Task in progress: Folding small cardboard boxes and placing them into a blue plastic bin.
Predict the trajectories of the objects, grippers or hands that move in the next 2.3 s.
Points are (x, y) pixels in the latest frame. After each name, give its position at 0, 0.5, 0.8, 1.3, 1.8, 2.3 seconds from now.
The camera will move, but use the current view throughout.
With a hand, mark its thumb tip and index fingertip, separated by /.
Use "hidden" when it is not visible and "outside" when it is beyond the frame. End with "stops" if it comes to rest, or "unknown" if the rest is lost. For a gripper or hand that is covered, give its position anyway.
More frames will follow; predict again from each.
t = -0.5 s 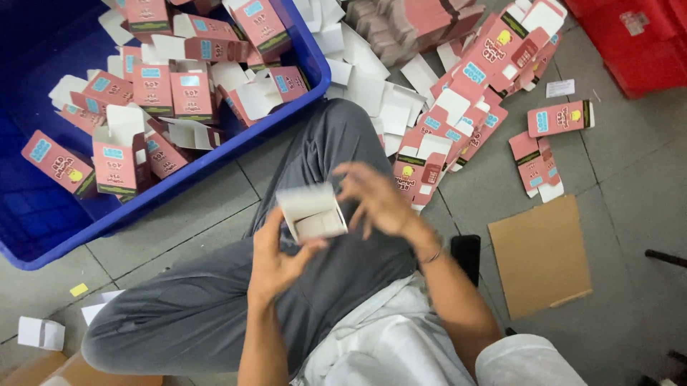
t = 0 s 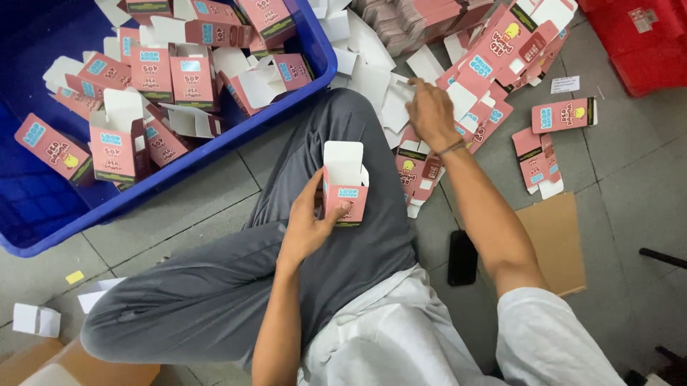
small pink printed carton: (345, 193) (325, 220) (325, 220) (325, 194) (312, 210) (309, 235)
white cardboard insert: (397, 104) (391, 136) (306, 205) (257, 209) (258, 199) (285, 231)
left hand: (353, 206)/(326, 171) (313, 218)/(291, 164) (324, 233)/(308, 176) (294, 232)/(270, 185) (283, 213)/(245, 160) (303, 243)/(280, 220)
right hand: (412, 104)/(412, 81) (415, 138)/(417, 127) (333, 200)/(331, 188) (322, 207)/(357, 161) (310, 234)/(328, 199) (298, 247)/(325, 206)

